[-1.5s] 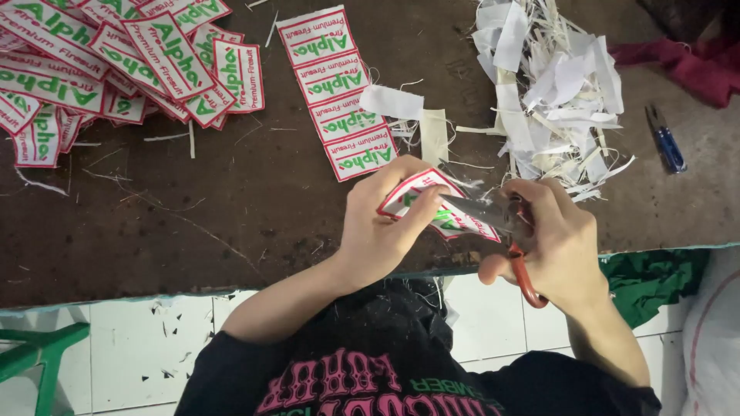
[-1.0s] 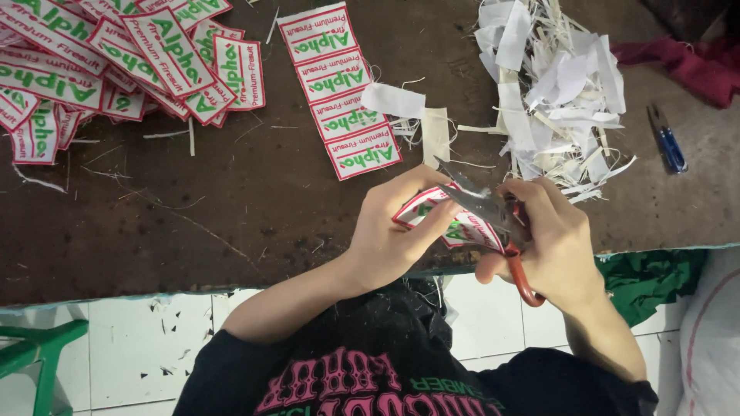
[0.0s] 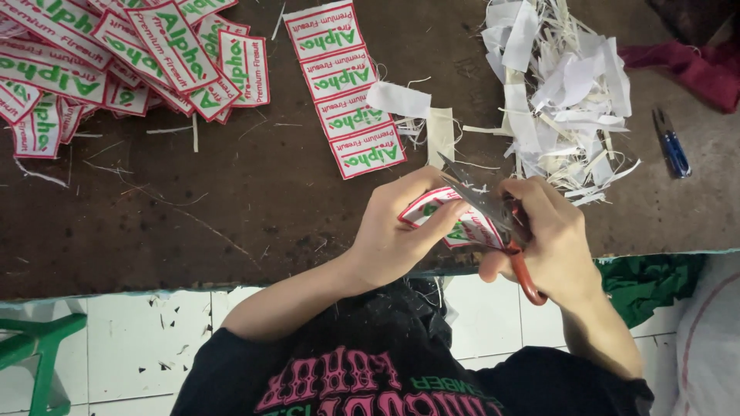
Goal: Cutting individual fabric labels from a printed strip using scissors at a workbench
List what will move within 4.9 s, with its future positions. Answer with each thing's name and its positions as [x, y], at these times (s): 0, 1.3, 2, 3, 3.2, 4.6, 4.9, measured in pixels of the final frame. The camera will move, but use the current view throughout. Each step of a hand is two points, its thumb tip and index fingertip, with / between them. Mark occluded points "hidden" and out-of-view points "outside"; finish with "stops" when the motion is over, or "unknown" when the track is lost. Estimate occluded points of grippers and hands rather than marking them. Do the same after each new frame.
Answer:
red-handled scissors: [506, 224] [505, 222] [523, 218] [553, 203] [534, 200] [520, 217] [533, 230]
single Alpha fabric label: [449, 217] [445, 187] [424, 214] [425, 185] [415, 175] [431, 177] [225, 74]
left hand: [467, 206]/[467, 201] [445, 178]/[477, 161] [445, 208]/[468, 197] [428, 156]/[453, 160] [411, 135]/[442, 116] [446, 184]/[435, 183] [242, 49]/[220, 9]
right hand: [478, 282]/[503, 195] [477, 248]/[483, 195] [477, 261]/[546, 183] [548, 236]/[519, 196] [537, 229]/[491, 184] [522, 259]/[485, 193] [539, 259]/[502, 210]

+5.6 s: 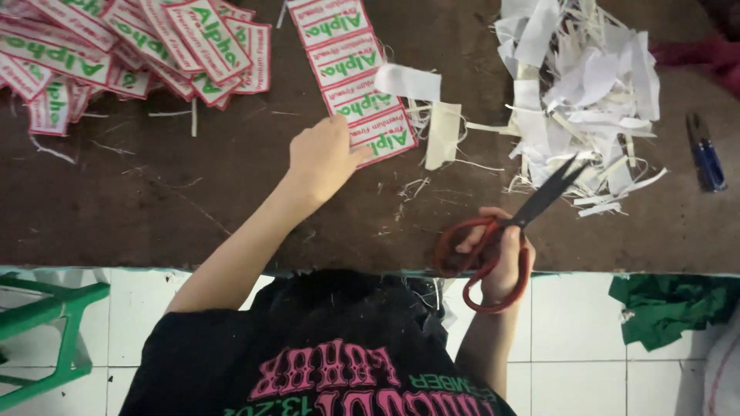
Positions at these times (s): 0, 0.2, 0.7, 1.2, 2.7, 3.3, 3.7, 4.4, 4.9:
red-handled scissors: [513, 225] [513, 224] [516, 228] [518, 228] [464, 220] [470, 224] [466, 217] [468, 222] [470, 226]
strip of Alpha fabric labels: [353, 76] [350, 72] [355, 54] [462, 58] [488, 80] [462, 83] [448, 91] [455, 102] [465, 114]
left hand: [373, 154]/[339, 141] [384, 152]/[332, 140] [355, 107]/[300, 95] [437, 90]/[433, 88] [476, 133]/[486, 101] [456, 138]/[474, 109] [456, 127]/[467, 115] [451, 144]/[467, 131] [450, 160]/[468, 151]
right hand: [515, 223]/[483, 211] [514, 222]/[481, 210] [513, 229]/[484, 212] [511, 230]/[485, 210] [460, 222]/[431, 220] [460, 233]/[437, 227] [468, 245]/[441, 208] [480, 260]/[434, 208] [483, 273]/[433, 220]

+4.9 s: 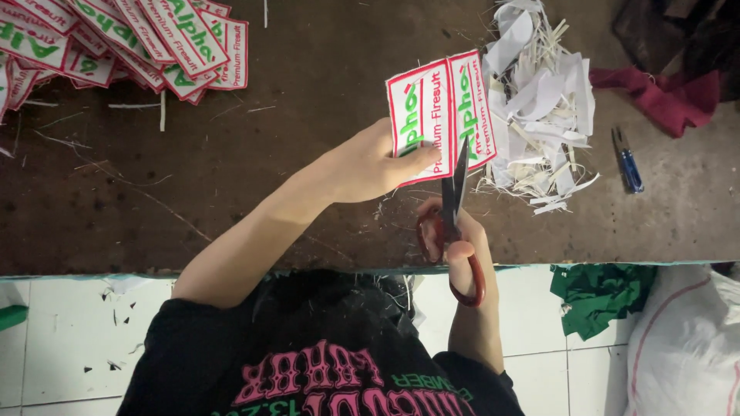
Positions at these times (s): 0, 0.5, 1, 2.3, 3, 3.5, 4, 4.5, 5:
strip of Alpha fabric labels: [444, 118] [446, 120] [443, 122] [449, 132] [455, 147] [455, 151] [451, 156] stops
left hand: [437, 157]/[450, 150] [441, 157]/[451, 155] [438, 156]/[452, 156] [439, 167]/[453, 170] [452, 170]/[461, 174] [445, 166]/[457, 170] [445, 163]/[459, 168] [444, 157]/[458, 163] [442, 153]/[458, 161]
right hand: [467, 259]/[414, 217] [466, 259]/[414, 219] [457, 251]/[414, 224] [460, 254]/[407, 224] [459, 260]/[411, 231] [456, 254]/[412, 235] [444, 247]/[417, 245] [413, 237]/[423, 224] [419, 243]/[419, 227]

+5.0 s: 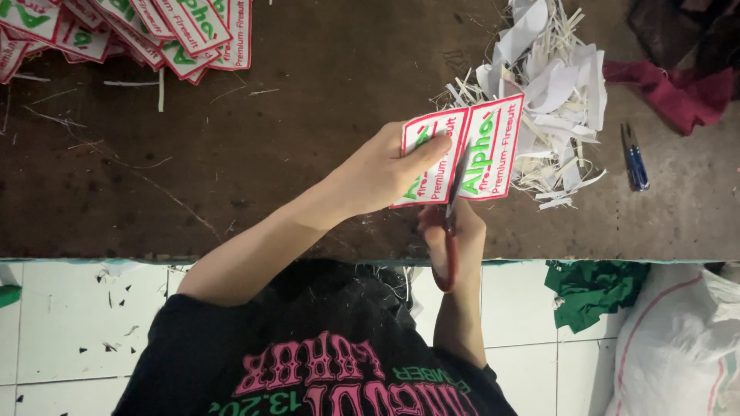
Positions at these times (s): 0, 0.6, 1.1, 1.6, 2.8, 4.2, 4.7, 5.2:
strip of Alpha fabric labels: [469, 150] [466, 149] [468, 155] [469, 164] [483, 163] [446, 116] [442, 104] [476, 136]
single Alpha fabric label: hidden hidden hidden hidden [425, 175] [417, 157] [419, 173] [426, 186]
left hand: [457, 143]/[471, 153] [448, 137]/[464, 148] [460, 144]/[467, 152] [451, 150]/[464, 162] [453, 146]/[442, 144] [444, 125]/[436, 119] [452, 145]/[443, 149] [456, 160]/[444, 162]
right hand: [427, 236]/[425, 218] [463, 246]/[414, 230] [459, 244]/[415, 229] [462, 237]/[415, 227] [455, 240]/[420, 224] [457, 244]/[406, 237] [471, 249]/[422, 251] [465, 255]/[417, 228]

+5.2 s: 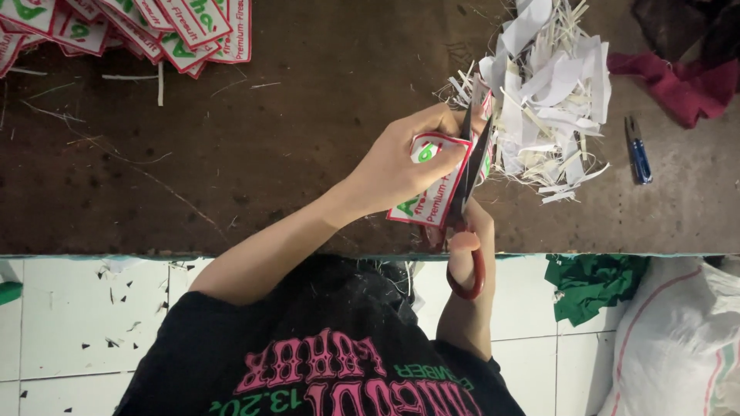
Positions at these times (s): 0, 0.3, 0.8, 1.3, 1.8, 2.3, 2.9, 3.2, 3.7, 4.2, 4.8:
red-handled scissors: [457, 213] [454, 211] [456, 182] [451, 170] [480, 209] [516, 209] [510, 215] [507, 219] [522, 214] [514, 216] [519, 222]
strip of Alpha fabric labels: [483, 127] [483, 129] [483, 112] [478, 105] [446, 110] [412, 138] stops
single Alpha fabric label: [431, 179] [431, 180] [432, 148] [426, 148] [395, 113] [428, 171] [420, 198] [420, 202] [428, 191] [420, 196] [420, 190]
left hand: [462, 152]/[450, 155] [464, 151]/[453, 154] [463, 114]/[441, 121] [455, 113]/[436, 121] [418, 93]/[413, 91] [456, 172]/[467, 170] [451, 193]/[468, 193] [463, 194]/[471, 196] [454, 177]/[459, 178] [438, 183]/[435, 195] [433, 164]/[436, 183]
right hand: [474, 248]/[423, 221] [481, 242]/[425, 228] [475, 174]/[431, 205] [481, 176]/[426, 176] [471, 242]/[456, 177] [469, 258]/[519, 172] [462, 271]/[512, 184] [461, 272]/[511, 195] [475, 275]/[525, 181] [464, 274]/[522, 185] [471, 257]/[521, 189]

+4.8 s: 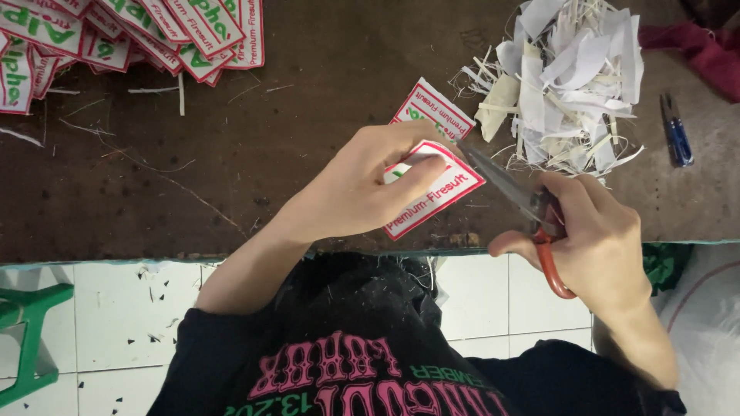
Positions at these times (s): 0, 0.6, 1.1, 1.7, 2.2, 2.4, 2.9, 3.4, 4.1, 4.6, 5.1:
red-handled scissors: [540, 215] [523, 215] [538, 216] [517, 218] [541, 208] [530, 214] [537, 220] [535, 224] [530, 224] [530, 222] [542, 224]
single Alpha fabric label: [430, 188] [432, 205] [433, 194] [431, 213] [430, 198] [429, 187] [430, 187] [428, 189] [425, 189] [428, 190] [433, 192]
left hand: [442, 162]/[447, 181] [443, 187]/[458, 207] [440, 159]/[431, 185] [449, 179]/[467, 194] [442, 169]/[406, 186] [450, 176]/[446, 174] [452, 188]/[448, 183] [450, 188]/[456, 183] [448, 192]/[440, 189] [452, 197]/[450, 190] [454, 185]/[452, 184]
right hand: [490, 253]/[541, 181] [475, 272]/[527, 180] [493, 265]/[537, 178] [468, 274]/[518, 182] [505, 260]/[535, 178] [486, 267]/[531, 178] [484, 263]/[544, 189] [483, 268]/[547, 194] [477, 274]/[540, 192] [477, 275]/[544, 189] [498, 270]/[540, 191]

